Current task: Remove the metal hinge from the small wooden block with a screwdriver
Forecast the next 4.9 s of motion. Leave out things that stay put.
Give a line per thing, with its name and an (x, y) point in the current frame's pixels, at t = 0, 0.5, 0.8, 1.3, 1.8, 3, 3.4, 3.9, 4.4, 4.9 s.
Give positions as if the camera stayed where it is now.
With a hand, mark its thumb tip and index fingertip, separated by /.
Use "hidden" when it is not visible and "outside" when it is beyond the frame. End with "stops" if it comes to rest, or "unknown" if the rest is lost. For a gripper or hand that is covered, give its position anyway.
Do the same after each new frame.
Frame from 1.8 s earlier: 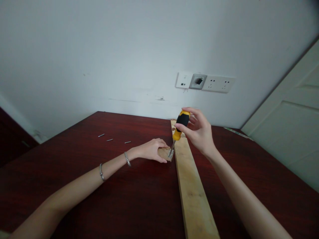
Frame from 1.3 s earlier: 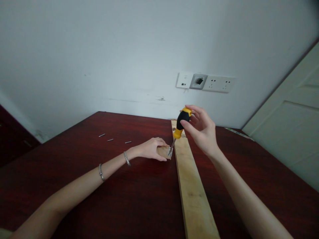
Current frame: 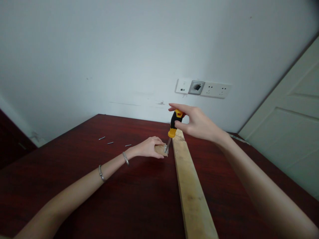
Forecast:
yellow and black screwdriver: (173, 129) (177, 123) (183, 118) (194, 147) (190, 155) (196, 151) (189, 151) (171, 151) (165, 151) (159, 155)
small wooden block: (160, 150) (159, 146) (160, 147) (159, 145) (160, 147) (160, 147) (117, 138) (82, 154) (83, 157) (75, 160)
metal hinge: (166, 150) (165, 146) (166, 146) (166, 145) (167, 148) (175, 139) (168, 140) (152, 143) (145, 145) (139, 148)
small silver screw: hidden hidden hidden hidden (168, 151) (171, 142) (164, 143) (148, 147) (142, 149) (134, 152)
left hand: (164, 160)/(166, 148) (162, 155)/(165, 144) (162, 155)/(166, 143) (161, 154)/(165, 140) (161, 157)/(164, 140) (160, 156)/(164, 140) (120, 144)/(123, 130) (86, 160)/(89, 144) (85, 162)/(89, 148) (125, 159)/(130, 146)
right hand: (174, 122)/(166, 107) (176, 116)/(177, 95) (186, 105)/(188, 91) (174, 135)/(175, 131) (168, 145)/(172, 141) (175, 136)/(176, 130) (169, 137)/(169, 131) (152, 139)/(152, 134) (145, 141)/(146, 135) (139, 143)/(140, 136)

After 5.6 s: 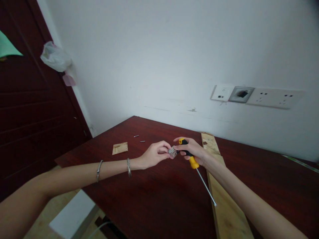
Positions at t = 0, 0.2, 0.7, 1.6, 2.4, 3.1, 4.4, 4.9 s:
yellow and black screwdriver: (194, 164) (194, 163) (193, 163) (168, 163) (160, 160) (155, 144) (136, 161) (136, 161)
metal hinge: (172, 153) (172, 153) (172, 154) (150, 163) (143, 161) (139, 140) hidden (119, 137)
small silver screw: (168, 153) (168, 154) (168, 154) hidden hidden hidden (138, 133) (138, 133)
left hand: (174, 156)/(171, 152) (173, 157)/(171, 153) (170, 155)/(171, 154) (141, 132)/(141, 133) (139, 134)/(140, 134) (140, 135)/(141, 137) unknown
right hand: (173, 148)/(174, 141) (172, 148)/(173, 141) (173, 148)/(173, 141) (151, 160)/(150, 155) (144, 159)/(145, 154) (139, 137)/(143, 136) (130, 149)/(135, 147) (132, 149)/(136, 147)

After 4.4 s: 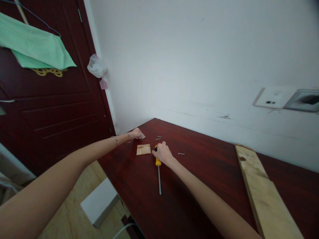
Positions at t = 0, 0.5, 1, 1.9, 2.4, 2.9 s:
long wooden plank: (264, 194) (264, 194) (264, 194) (264, 194) (272, 226) (282, 224)
right hand: (153, 151)/(157, 149) (154, 152)/(158, 149) (153, 153)/(159, 148) (264, 223)/(286, 207) outside outside

